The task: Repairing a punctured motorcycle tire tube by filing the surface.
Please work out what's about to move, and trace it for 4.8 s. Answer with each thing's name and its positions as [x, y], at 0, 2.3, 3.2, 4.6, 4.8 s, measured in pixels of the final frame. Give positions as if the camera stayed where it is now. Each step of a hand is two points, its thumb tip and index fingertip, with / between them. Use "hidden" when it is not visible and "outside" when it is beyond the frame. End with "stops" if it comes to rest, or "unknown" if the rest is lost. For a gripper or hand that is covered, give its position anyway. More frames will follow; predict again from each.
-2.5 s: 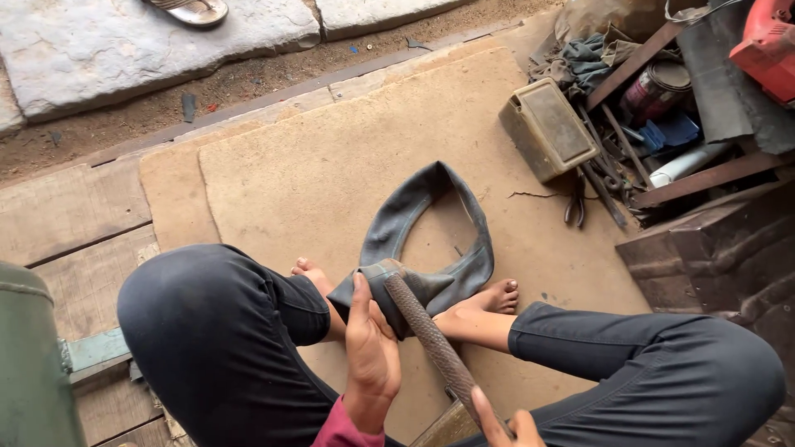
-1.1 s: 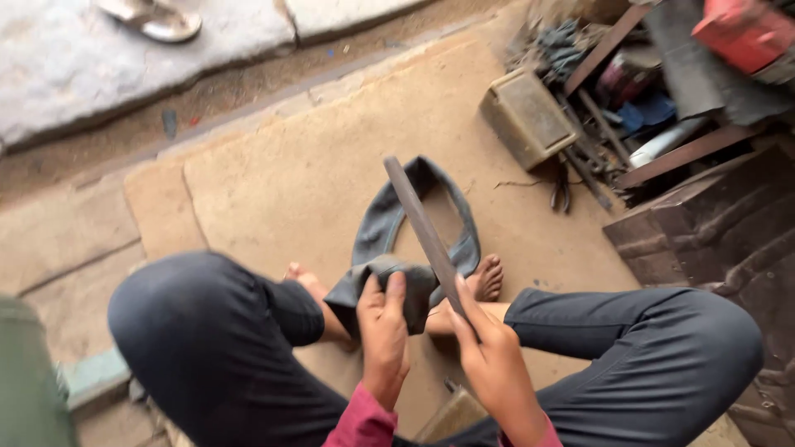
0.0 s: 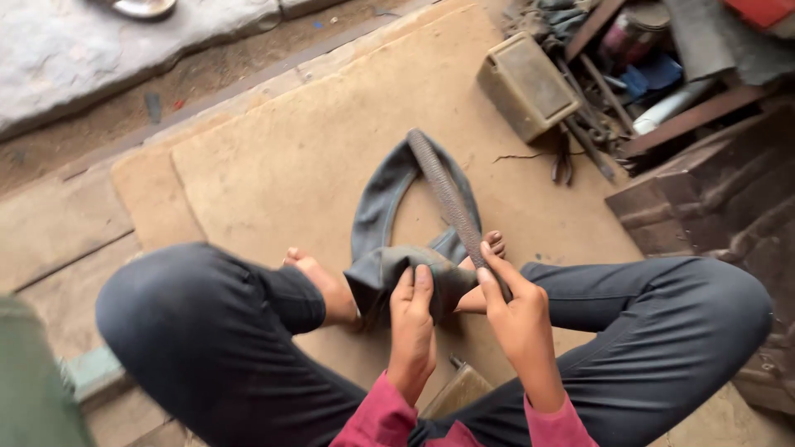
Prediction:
black rubber inner tube: [400, 258] [382, 262] [403, 251] [403, 230] [407, 230]
long metal rasp file: [452, 206] hidden [466, 226] [455, 262] [437, 206]
left hand: [420, 276]/[429, 269] [400, 269]/[424, 278] [426, 241]/[444, 244] [416, 226]/[431, 223] [415, 232]/[435, 231]

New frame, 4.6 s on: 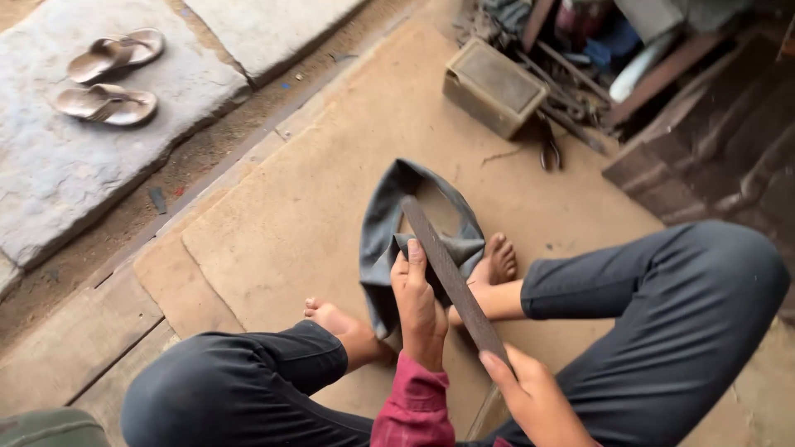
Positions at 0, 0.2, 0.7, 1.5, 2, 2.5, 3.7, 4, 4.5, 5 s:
black rubber inner tube: [400, 248] [404, 249] [427, 254] [442, 288] [462, 319] [455, 310] [436, 300] [439, 300] [430, 279] [436, 277]
long metal rasp file: [452, 281] [434, 224] [523, 220] [618, 191] [760, 282] [728, 288] [692, 195] [675, 195] [562, 215] [598, 217]
left hand: [413, 244]/[429, 241] [412, 251]/[432, 249] [461, 271]/[456, 251] [488, 331]/[497, 293] [507, 403]/[516, 363] [528, 377]/[497, 330] [452, 306]/[485, 304] [453, 311]/[480, 304] [489, 335]/[494, 305] [496, 319]/[506, 312]
right hand: [490, 348]/[484, 333] [465, 300]/[471, 311] [515, 274]/[494, 266] [567, 326]/[549, 311] [675, 396]/[642, 417] [647, 387]/[611, 407] [581, 366]/[594, 391] [579, 357]/[592, 379] [545, 323]/[547, 327] [547, 313]/[563, 321]

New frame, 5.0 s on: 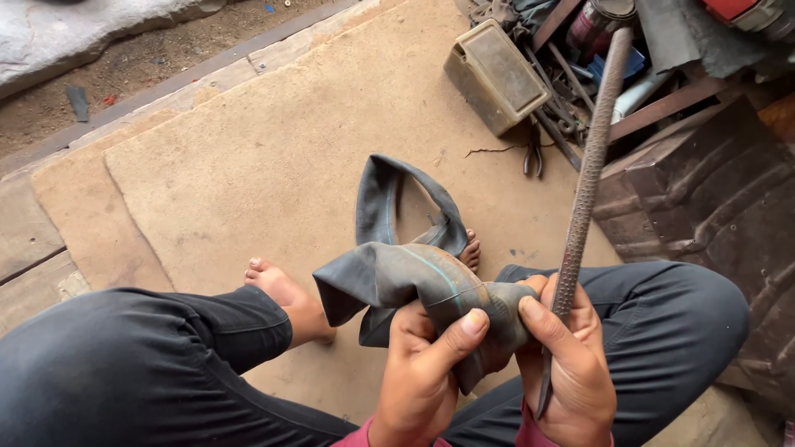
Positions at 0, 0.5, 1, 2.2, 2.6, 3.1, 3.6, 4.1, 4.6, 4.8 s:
black rubber inner tube: [410, 267] [386, 230] [376, 225] [391, 224] [394, 223] [386, 221] [392, 218] [397, 226] [393, 224] [384, 227]
long metal rasp file: [586, 199] [623, 196] [452, 315] [450, 272] [455, 197] [441, 250] [466, 210] [441, 217] [451, 216] [465, 206]
left hand: [476, 315]/[486, 305] [433, 265]/[441, 245] [403, 243]/[403, 226] [423, 243]/[424, 241] [431, 246]/[431, 249] [420, 237]/[427, 232] [433, 242]/[437, 235] [435, 250]/[434, 246] [441, 250]/[441, 247] [436, 245]/[437, 242]
right hand: [529, 303]/[545, 311] [549, 336]/[561, 311] [494, 383]/[471, 378] [465, 339]/[463, 356] [465, 270]/[462, 299] [466, 321]/[464, 342] [474, 290]/[477, 300] [464, 296]/[468, 254] [466, 292]/[471, 254] [472, 261]/[475, 226]

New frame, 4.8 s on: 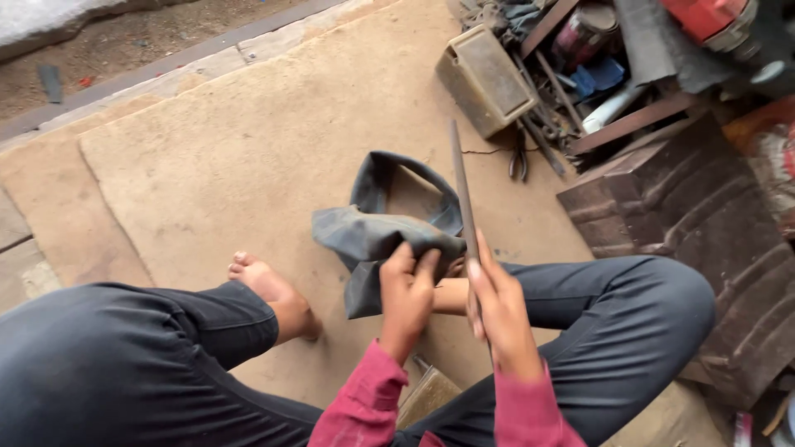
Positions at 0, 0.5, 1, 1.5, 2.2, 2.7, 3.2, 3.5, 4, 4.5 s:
black rubber inner tube: [388, 231] [392, 227] [397, 222] [398, 206] [396, 219] [399, 222] [399, 224] [396, 224] [388, 236] [393, 230]
long metal rasp file: [468, 214] [458, 199] [428, 212] [421, 192] [418, 185] [421, 195] [436, 225] [444, 196] [426, 207] [418, 205]
left hand: [438, 250]/[439, 247] [424, 243]/[424, 240] [418, 238]/[418, 229] [416, 223]/[415, 215] [419, 237]/[420, 228] [425, 241]/[419, 250] [426, 243]/[413, 259] [420, 238]/[415, 248] [433, 253]/[435, 244] [413, 243]/[425, 239]
right hand: [474, 268]/[476, 234] [465, 263]/[467, 229] [451, 277]/[448, 241] [448, 261]/[450, 222] [444, 266]/[448, 227] [448, 264]/[447, 230] [455, 300]/[456, 261] [461, 283]/[459, 249] [453, 280]/[453, 247] [447, 278]/[448, 240]

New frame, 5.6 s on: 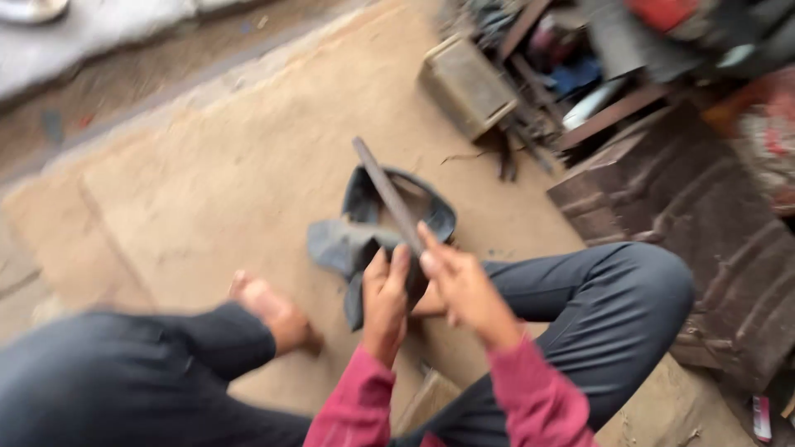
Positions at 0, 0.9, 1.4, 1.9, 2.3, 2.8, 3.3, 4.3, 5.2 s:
long metal rasp file: [391, 201] [406, 214] [434, 297] [429, 225] [429, 293] [468, 259] [430, 242] [407, 219] [397, 211]
left hand: [404, 248]/[414, 249] [408, 253]/[411, 264] [396, 249]/[399, 245] [421, 260]/[424, 254] [394, 244]/[411, 241] [418, 251]/[427, 250] [421, 260]/[421, 245] [408, 249]/[406, 233] [400, 244]/[399, 233]
right hand: [435, 261]/[425, 233] [435, 272]/[426, 240] [460, 388]/[459, 325] [451, 286]/[446, 231] [450, 383]/[453, 325] [462, 298]/[455, 250] [439, 330]/[445, 266] [427, 287]/[415, 231] [426, 291]/[419, 234]

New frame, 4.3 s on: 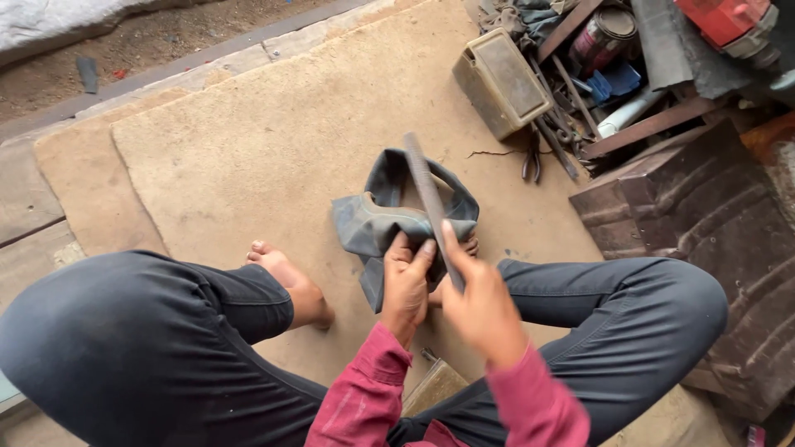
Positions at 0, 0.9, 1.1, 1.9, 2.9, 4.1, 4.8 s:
black rubber inner tube: [397, 222] [389, 211] [382, 224] [391, 218] [396, 220] [396, 213] [404, 205]
long metal rasp file: [432, 209] [423, 200] [404, 206] [441, 223] [436, 207] [441, 280] [457, 287]
left hand: [428, 240]/[427, 223] [422, 233]/[421, 222] [429, 242]/[429, 235] [436, 249]/[431, 248] [436, 241]/[437, 231] [416, 239]/[417, 217] [424, 227]/[424, 203]
right hand: [445, 279]/[439, 221] [445, 282]/[444, 224] [443, 260]/[425, 214] [462, 299]/[453, 241] [457, 282]/[447, 222] [457, 384]/[461, 312] [463, 380]/[468, 308]

